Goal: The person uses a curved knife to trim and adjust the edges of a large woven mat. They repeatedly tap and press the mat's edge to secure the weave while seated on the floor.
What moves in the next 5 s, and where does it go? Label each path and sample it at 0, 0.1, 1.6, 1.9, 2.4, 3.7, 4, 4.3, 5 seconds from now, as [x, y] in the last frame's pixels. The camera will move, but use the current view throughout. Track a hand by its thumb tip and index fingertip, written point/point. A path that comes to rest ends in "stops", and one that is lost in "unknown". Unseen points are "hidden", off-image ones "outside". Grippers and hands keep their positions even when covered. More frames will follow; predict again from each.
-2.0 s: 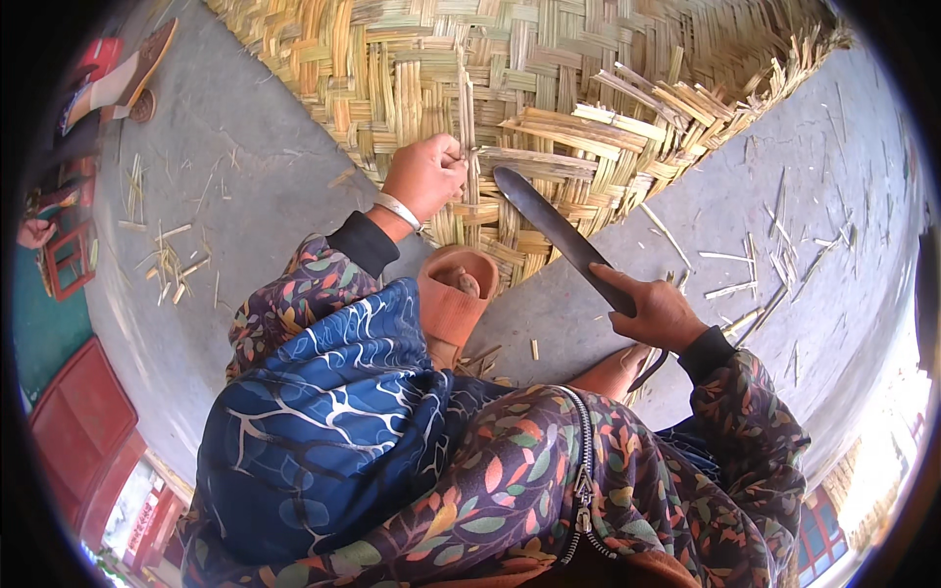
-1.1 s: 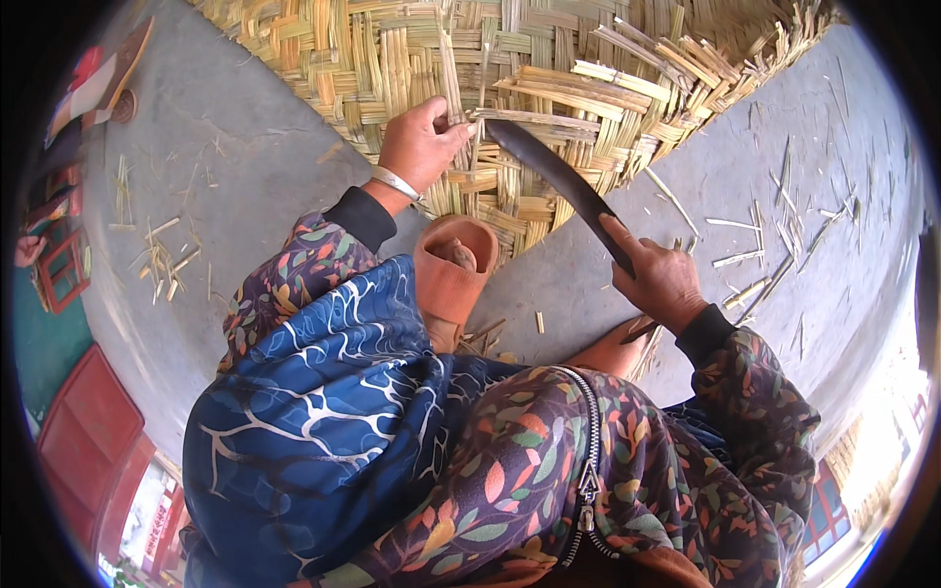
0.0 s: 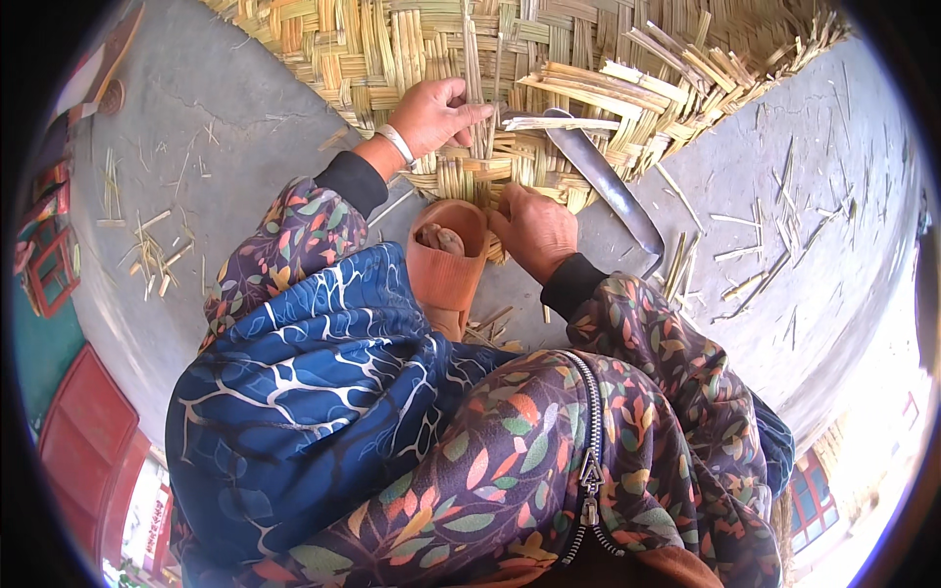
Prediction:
curved knife: [607, 182] [607, 182] [607, 182] [599, 177] [577, 222] [520, 139] [516, 148] [518, 148] [503, 130]
bunch of reed strip ends: [476, 91] [475, 90] [476, 87] [476, 86] [477, 77] [464, 80] [466, 79] [465, 79] [476, 116]
left hand: [494, 110]/[465, 118] [494, 110]/[466, 118] [495, 113]/[477, 112] [493, 97]/[473, 102] [496, 93]/[488, 99] [472, 75]/[472, 95] [471, 76]/[476, 98] [470, 75]/[475, 97] [476, 114]/[473, 132]
right hand: [494, 215]/[511, 211] [494, 214]/[511, 210] [529, 224]/[541, 215] [622, 228]/[634, 193] [630, 292]/[610, 242] [540, 196]/[534, 168] [539, 212]/[540, 195] [549, 216]/[543, 197] [505, 181]/[505, 140]

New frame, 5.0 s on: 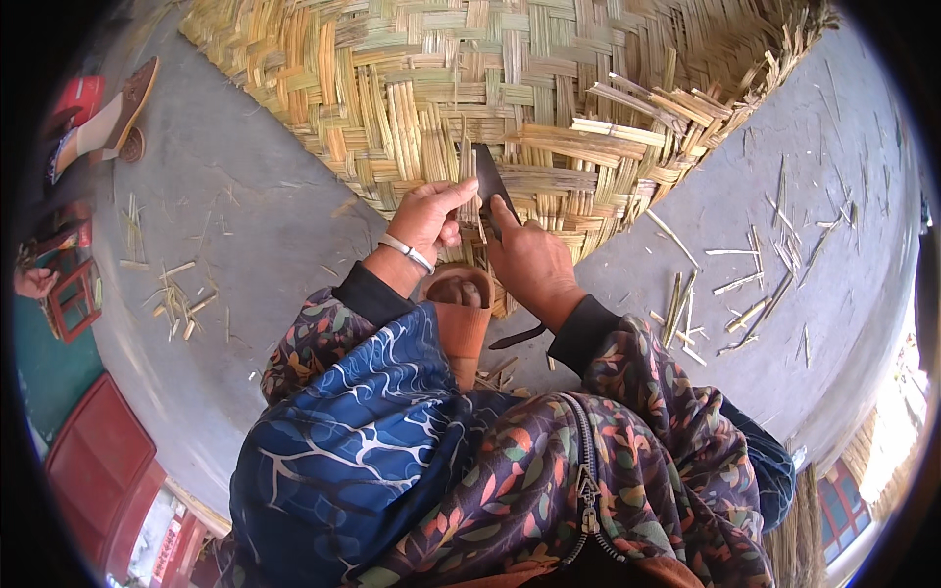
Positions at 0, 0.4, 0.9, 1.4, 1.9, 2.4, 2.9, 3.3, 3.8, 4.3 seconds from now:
curved knife: [496, 196] [490, 189] [499, 189] [500, 189] [576, 238] [400, 96] outside [698, 148] [762, 357] [749, 327]
left hand: [470, 182]/[469, 199] [475, 211]/[465, 220] [479, 150]/[475, 165] [478, 184]/[440, 189] [476, 178]/[444, 183] [473, 177]/[457, 175] [476, 179]/[449, 184] [479, 177]/[447, 182] [461, 155]/[436, 165] [310, 55]/[153, 51]
right hand: [502, 242]/[501, 202] [490, 239]/[498, 199] [502, 242]/[500, 200] [512, 241]/[506, 199] [633, 307]/[606, 259] [449, 137]/[428, 101] [495, 82]/[498, 18] [728, 288]/[749, 193] [729, 467]/[773, 402] [725, 443]/[720, 418]

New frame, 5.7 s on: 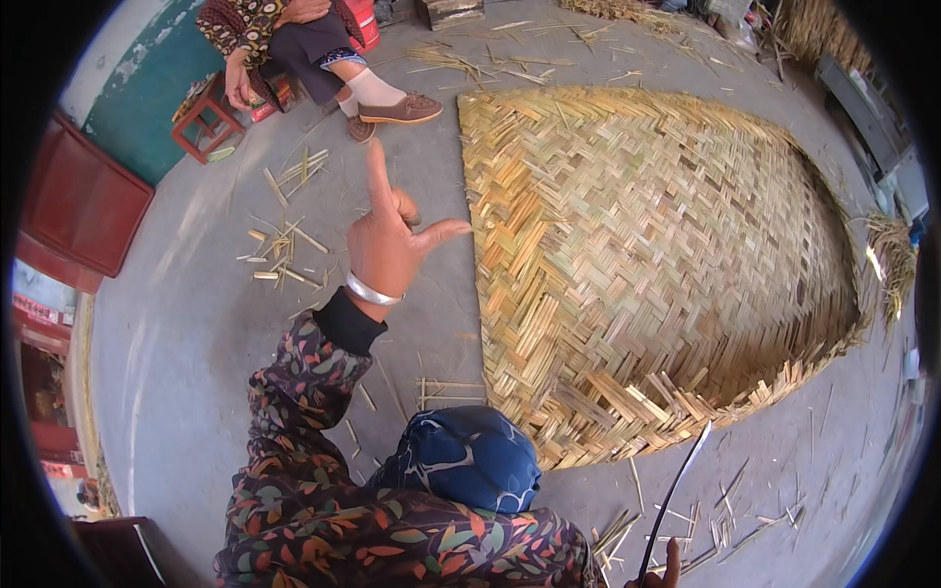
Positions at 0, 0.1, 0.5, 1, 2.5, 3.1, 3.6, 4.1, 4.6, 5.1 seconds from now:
curved knife: [666, 504] [662, 504] [657, 511] [718, 533] [753, 375] [756, 371] [759, 379] [795, 350] [843, 380] [805, 335]
left hand: [461, 234]/[370, 149] [466, 243]/[359, 147] [525, 269]/[439, 146] [629, 465]/[667, 467] [623, 410]/[653, 399] [693, 415]/[714, 397] [690, 383]/[707, 363] [691, 382]/[709, 364] [695, 380]/[711, 361] [688, 382]/[704, 364]
right hand: [633, 585]/[669, 544] [631, 584]/[665, 544] [618, 587]/[660, 543] outside/[710, 567] [739, 383]/[751, 371] [735, 393]/[748, 379] [733, 402]/[750, 389] [793, 391]/[797, 374] [824, 386]/[837, 386] [789, 362]/[800, 347]

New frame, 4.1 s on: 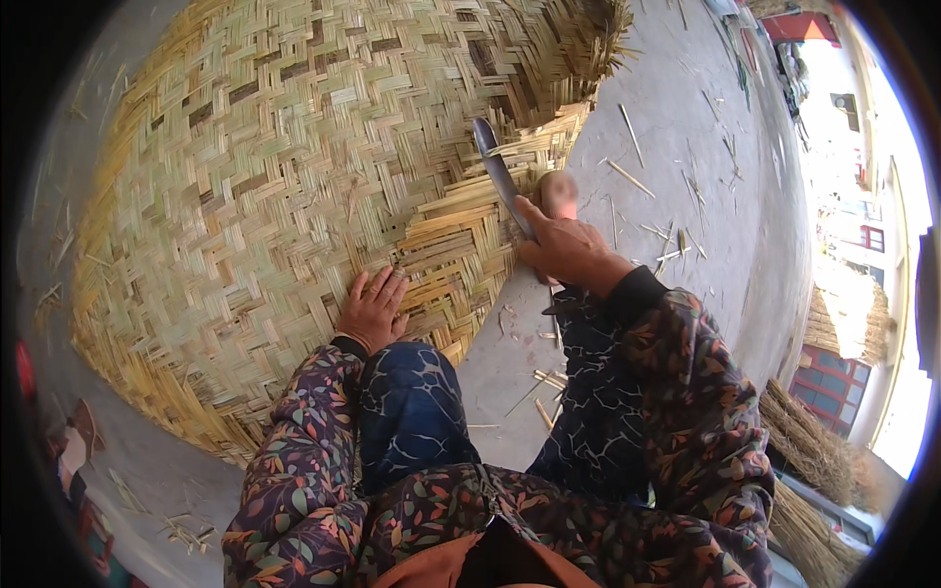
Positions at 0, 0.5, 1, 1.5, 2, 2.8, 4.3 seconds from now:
curved knife: [503, 182] [626, 124] [527, 92] [525, 92] [369, 81] [255, 150] [398, 335]
left hand: [410, 316]/[411, 280] [409, 320]/[407, 284] [407, 325]/[405, 289] [409, 323]/[407, 289] [411, 321]/[408, 286] [424, 315]/[418, 301] [337, 424]/[324, 430]
right hand: [537, 248]/[531, 204] [599, 151]/[622, 132] [527, 141]/[531, 108] [526, 142]/[531, 107] [395, 98]/[382, 86] [308, 150]/[277, 145] [451, 293]/[414, 317]

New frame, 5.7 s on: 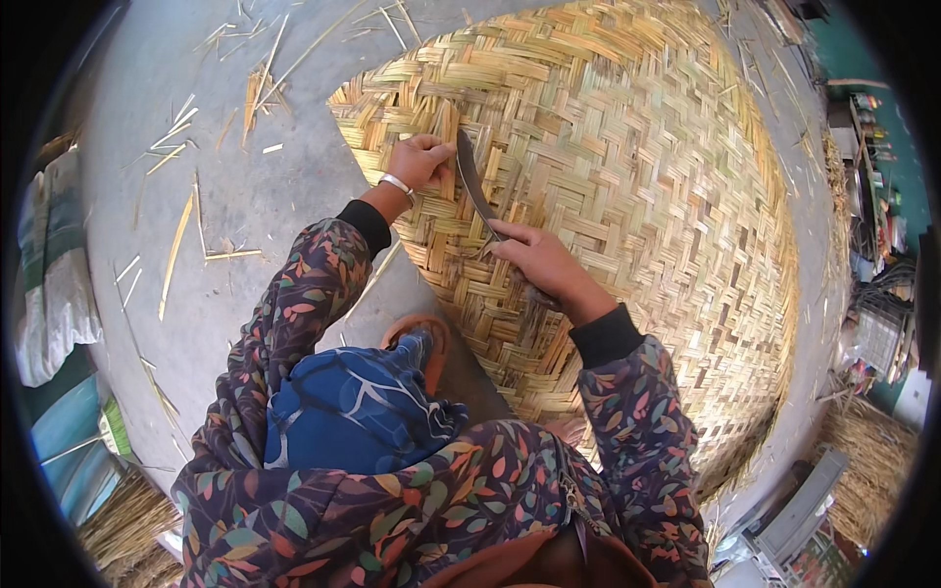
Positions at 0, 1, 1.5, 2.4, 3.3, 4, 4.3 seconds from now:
curved knife: [478, 196] [475, 201] [478, 197] [530, 244] [494, 223] [480, 208] [480, 196]
left hand: [454, 145]/[452, 151] [465, 147]/[457, 156] [469, 143]/[456, 158] [471, 143]/[459, 137] [471, 158]/[464, 173] [478, 144]/[470, 168] [476, 156]/[469, 178]
right hand: [495, 250]/[493, 230] [474, 250]/[484, 225] [471, 253]/[479, 225] [544, 326]/[545, 285] [510, 281]/[508, 258] [472, 258]/[484, 229] [472, 251]/[482, 219]

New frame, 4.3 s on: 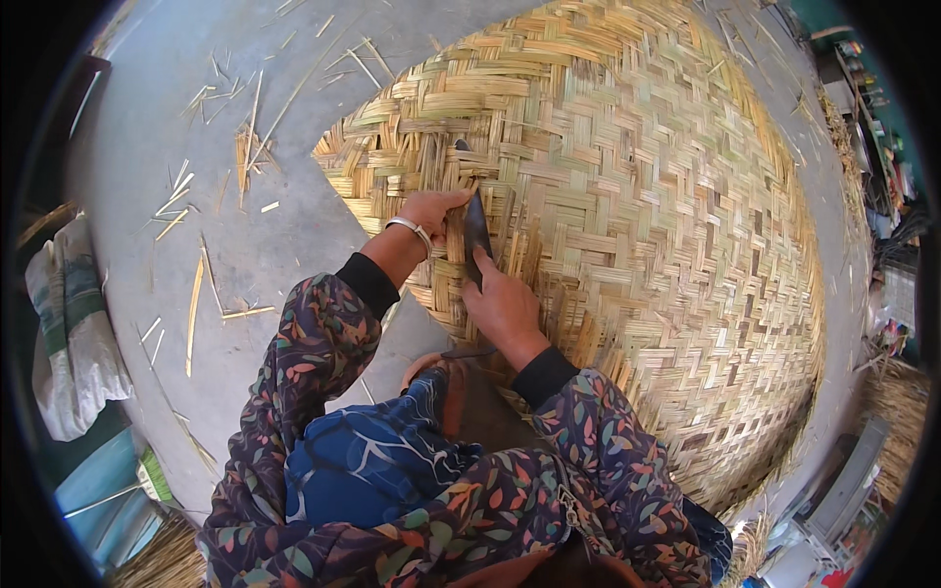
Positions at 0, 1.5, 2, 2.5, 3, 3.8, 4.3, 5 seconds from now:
curved knife: [475, 228] [483, 222] [485, 219] [485, 219] [544, 307] [511, 279] [492, 259] [504, 266]
left hand: [466, 188]/[462, 210] [480, 203]/[454, 207] [477, 196]/[464, 211] [470, 212]/[444, 214] [467, 206]/[450, 204] [477, 235]/[468, 248] [475, 215]/[468, 236] [486, 239]/[461, 244]
right hand: [474, 286]/[482, 250] [483, 275]/[490, 238] [485, 277]/[491, 239] [486, 278]/[490, 244] [586, 395]/[576, 343] [532, 344]/[528, 308] [496, 321]/[502, 284] [508, 338]/[511, 300]

